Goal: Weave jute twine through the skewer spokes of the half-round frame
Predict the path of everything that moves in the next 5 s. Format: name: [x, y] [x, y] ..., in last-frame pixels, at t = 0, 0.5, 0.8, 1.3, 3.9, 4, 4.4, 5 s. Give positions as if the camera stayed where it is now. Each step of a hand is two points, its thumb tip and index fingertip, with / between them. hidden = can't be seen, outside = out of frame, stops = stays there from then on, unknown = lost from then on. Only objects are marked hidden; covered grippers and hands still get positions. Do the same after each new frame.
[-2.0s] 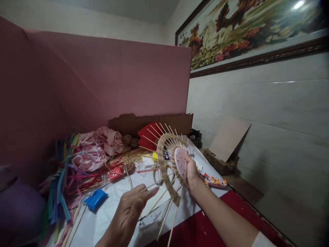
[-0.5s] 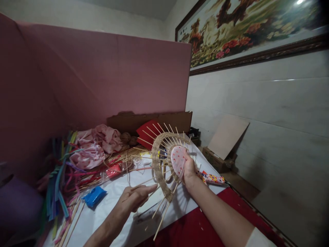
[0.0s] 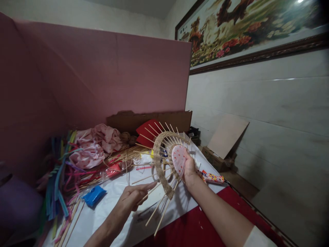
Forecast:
half-round skewer frame with pink dotted center: [172, 159] [173, 158] [174, 157] [174, 157] [173, 152] [172, 152] [166, 152] [169, 153]
jute twine strand: [153, 177] [153, 177] [153, 178] [152, 179] [159, 209] [157, 209] [157, 209] [154, 212]
left hand: [146, 190]/[156, 183] [151, 193]/[157, 186] [154, 189]/[156, 202] [150, 193]/[149, 193] [151, 192]/[153, 183] [147, 189]/[151, 182] [144, 189]/[150, 184] [147, 186]/[151, 193]

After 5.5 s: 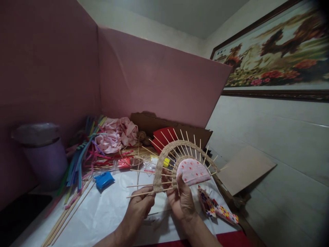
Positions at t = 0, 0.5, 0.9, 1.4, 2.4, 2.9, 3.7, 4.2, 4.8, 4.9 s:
half-round skewer frame with pink dotted center: [187, 164] [190, 164] [190, 165] [193, 165] [205, 170] [218, 177] [223, 179] [222, 176] stops
jute twine strand: [158, 216] [161, 214] [159, 210] [159, 211] [157, 190] [138, 210] [138, 203] stops
small roll of jute twine: [137, 162] [137, 162] [137, 162] [137, 162] [137, 162] [137, 162] [148, 159] [146, 157] [147, 161] [147, 161]
left hand: [157, 193]/[160, 190] [157, 188]/[160, 198] [155, 184]/[152, 199] [156, 184]/[155, 198] [153, 200]/[153, 204] [122, 245]/outside [147, 163]/[152, 150] [147, 160]/[150, 154] [147, 159]/[149, 161] [146, 158]/[148, 160]
right hand: [176, 172]/[170, 170] [176, 170]/[170, 167] [174, 173]/[168, 165] [172, 173]/[168, 163] [180, 169]/[174, 161] [192, 167]/[184, 157] [195, 166]/[192, 157] stops

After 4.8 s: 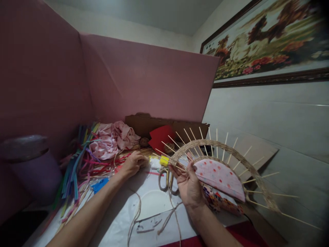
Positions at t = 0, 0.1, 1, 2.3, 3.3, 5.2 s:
jute twine strand: [139, 207] [139, 207] [139, 207] [139, 195] hidden [125, 177]
small roll of jute twine: [144, 163] [145, 163] [144, 165] [148, 170] [134, 175] [134, 175]
left hand: [145, 161]/[147, 162] [144, 160]/[146, 162] [142, 162]/[146, 161] [135, 161]/[138, 159] unknown

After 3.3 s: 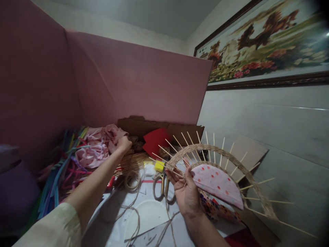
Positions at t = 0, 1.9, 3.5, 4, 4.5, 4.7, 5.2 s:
half-round skewer frame with pink dotted center: [217, 174] [221, 181] [222, 181] [213, 178] [197, 177] stops
jute twine strand: hidden [106, 211] [109, 145] [127, 234] [131, 231] [131, 229] [134, 227]
right hand: [188, 166]/[184, 159] [192, 172]/[186, 158] [192, 170]/[187, 158] [187, 172]/[181, 160] [175, 178]/[165, 171] [174, 180]/[164, 170] [173, 181]/[162, 170]

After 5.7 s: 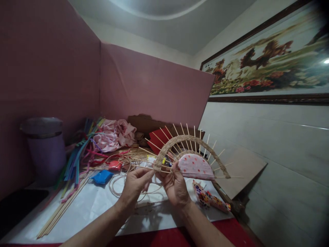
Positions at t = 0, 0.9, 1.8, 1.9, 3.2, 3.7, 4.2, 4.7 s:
half-round skewer frame with pink dotted center: [192, 158] [201, 159] [189, 159] [187, 158] [186, 161] stops
left hand: [155, 170]/[154, 179] [150, 173]/[154, 174] [147, 173]/[145, 177] [150, 176]/[147, 180] [154, 171]/[154, 175] stops

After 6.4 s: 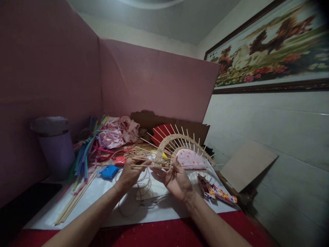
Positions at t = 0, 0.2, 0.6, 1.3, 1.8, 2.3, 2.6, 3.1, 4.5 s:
half-round skewer frame with pink dotted center: [185, 154] [185, 154] [185, 154] [184, 153] [182, 152] [176, 153] stops
jute twine strand: [139, 187] [139, 187] [137, 184] [132, 187] [122, 181] [129, 176] [131, 168] [131, 168] [123, 178]
left hand: [152, 161]/[151, 165] [151, 161]/[151, 165] [145, 157]/[144, 159] [139, 153]/[139, 153] [136, 150]/[135, 151] [143, 153]/[140, 156] [144, 154]/[142, 158] [144, 154]/[143, 158] [130, 148]/[126, 151]
right hand: [174, 155]/[162, 162] [174, 154]/[164, 161] [173, 156]/[164, 158] [172, 156]/[165, 160] [169, 158]/[162, 160] [167, 160]/[156, 164] [166, 160]/[155, 161] [167, 160]/[155, 162] [166, 160]/[156, 165]

